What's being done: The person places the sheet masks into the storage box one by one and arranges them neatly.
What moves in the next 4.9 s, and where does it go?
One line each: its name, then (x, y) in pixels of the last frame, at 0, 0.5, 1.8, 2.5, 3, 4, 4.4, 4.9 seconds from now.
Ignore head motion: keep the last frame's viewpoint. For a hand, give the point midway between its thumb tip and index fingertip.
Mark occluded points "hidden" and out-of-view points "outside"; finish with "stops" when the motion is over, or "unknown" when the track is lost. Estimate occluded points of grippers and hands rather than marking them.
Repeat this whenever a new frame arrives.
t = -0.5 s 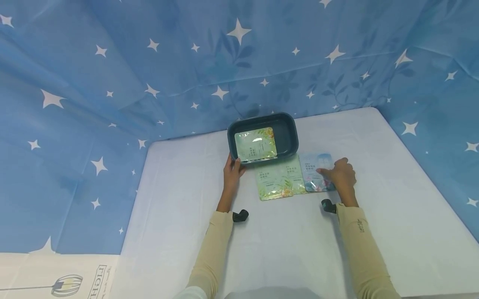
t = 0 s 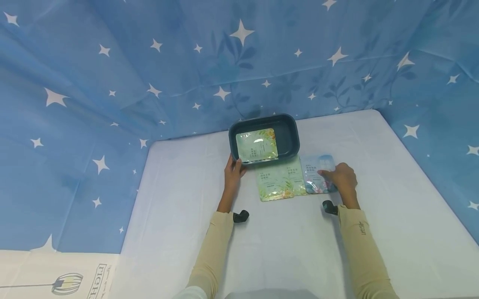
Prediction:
blue floral sheet mask packet: (320, 174) (321, 173) (327, 165) (321, 159) (304, 156) (285, 144) (277, 139) (271, 141)
right hand: (333, 173) (337, 171) (339, 157) (334, 150) (317, 145) (292, 133) (286, 130) (278, 131)

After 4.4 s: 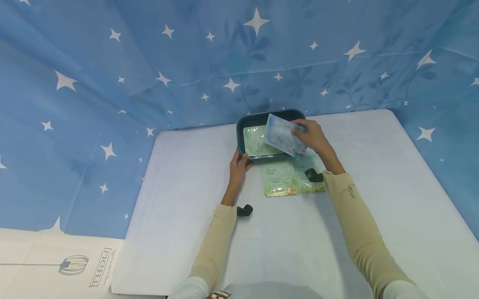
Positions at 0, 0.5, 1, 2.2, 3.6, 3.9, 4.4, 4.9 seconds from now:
blue floral sheet mask packet: (286, 135) (279, 137) (272, 140) (264, 143) stops
right hand: (295, 127) (288, 127) (278, 130) (271, 133) (286, 130) (285, 131) (286, 133) (292, 134)

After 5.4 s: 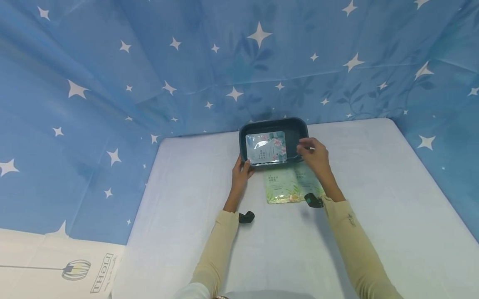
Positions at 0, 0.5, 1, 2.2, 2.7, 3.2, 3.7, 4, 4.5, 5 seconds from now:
green floral sheet mask packet: (309, 181) (309, 181) (309, 181) (311, 181) (314, 175) (316, 178) (323, 178) (325, 172) (318, 157) (307, 150)
right hand: (303, 144) (321, 154) (335, 172) (328, 178) (333, 166) (328, 170) (334, 167) (334, 164) (332, 154) (323, 153)

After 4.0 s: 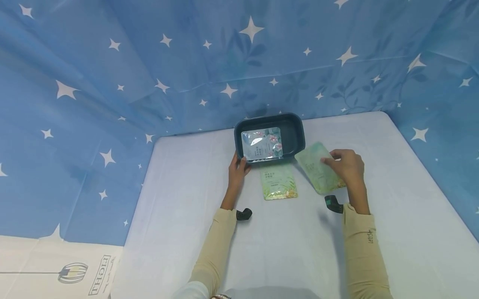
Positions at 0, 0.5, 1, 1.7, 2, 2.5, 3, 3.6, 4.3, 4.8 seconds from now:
green floral sheet mask packet: (320, 168) (312, 153) (301, 146) (280, 142) (274, 140) (271, 146) (272, 148) (267, 146) stops
right hand: (330, 159) (327, 149) (318, 149) (290, 146) (279, 145) (273, 149) (270, 156) (265, 154) (261, 156) (270, 150)

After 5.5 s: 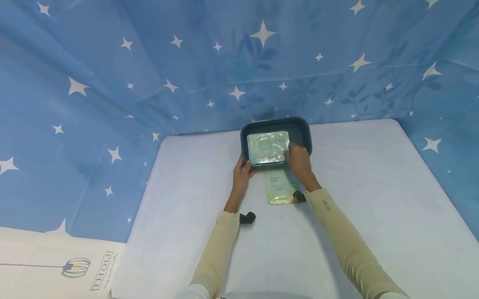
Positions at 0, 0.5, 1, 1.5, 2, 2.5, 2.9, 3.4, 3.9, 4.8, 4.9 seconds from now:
right hand: (292, 152) (291, 148) (295, 145) (302, 148) (305, 154) (309, 164) (309, 175) (304, 182) stops

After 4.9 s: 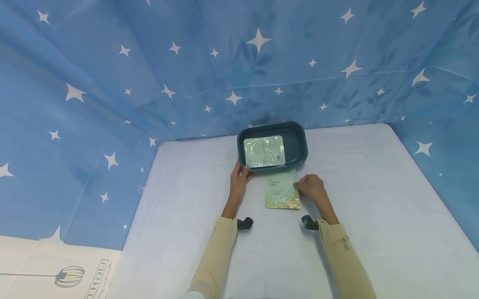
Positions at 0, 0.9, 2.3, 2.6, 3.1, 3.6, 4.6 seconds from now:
green floral sheet mask packet: (282, 189) (281, 189) (281, 164) (281, 156) (274, 150) (270, 147) (263, 148)
right hand: (302, 187) (296, 188) (293, 161) (290, 155) (282, 151) (277, 147) (270, 153)

